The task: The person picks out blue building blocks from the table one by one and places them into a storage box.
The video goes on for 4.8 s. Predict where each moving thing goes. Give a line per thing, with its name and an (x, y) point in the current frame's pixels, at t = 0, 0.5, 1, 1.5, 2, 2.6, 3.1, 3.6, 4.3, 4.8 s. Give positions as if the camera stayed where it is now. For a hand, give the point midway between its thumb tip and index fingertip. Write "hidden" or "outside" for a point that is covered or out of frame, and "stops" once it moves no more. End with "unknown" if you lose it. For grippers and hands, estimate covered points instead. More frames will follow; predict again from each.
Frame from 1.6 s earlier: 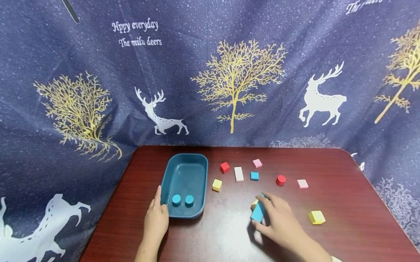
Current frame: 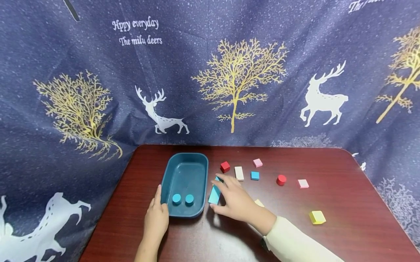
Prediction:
blue triangular block: (215, 193) (201, 188) (192, 184) (188, 180) stops
right hand: (211, 193) (196, 189) (188, 184) (184, 180) (183, 179) (181, 181) (181, 183) (181, 183) (179, 182) (176, 178)

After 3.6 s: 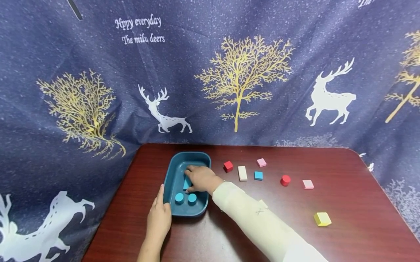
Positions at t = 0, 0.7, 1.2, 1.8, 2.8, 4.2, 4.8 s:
right hand: (184, 182) (182, 181) (179, 177) (178, 172) (193, 165) (226, 164) (239, 167)

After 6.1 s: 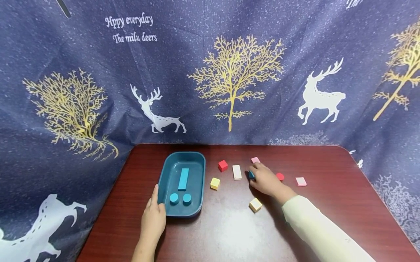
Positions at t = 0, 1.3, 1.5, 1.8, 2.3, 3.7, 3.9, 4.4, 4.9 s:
small blue square block: (251, 175) (247, 172) (244, 171) (238, 170) (230, 168) (194, 179) (192, 180) (190, 181) (191, 183)
right hand: (249, 175) (245, 174) (242, 173) (236, 171) (226, 170) (192, 181) (190, 182) stops

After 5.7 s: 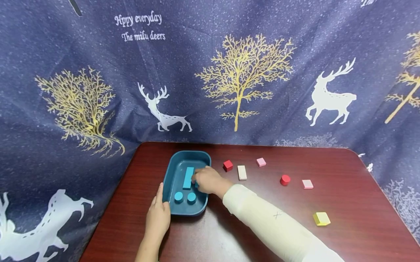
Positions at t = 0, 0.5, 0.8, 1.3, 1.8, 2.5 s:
right hand: (195, 187) (193, 185) (194, 185) (189, 180) (189, 173) (207, 164)

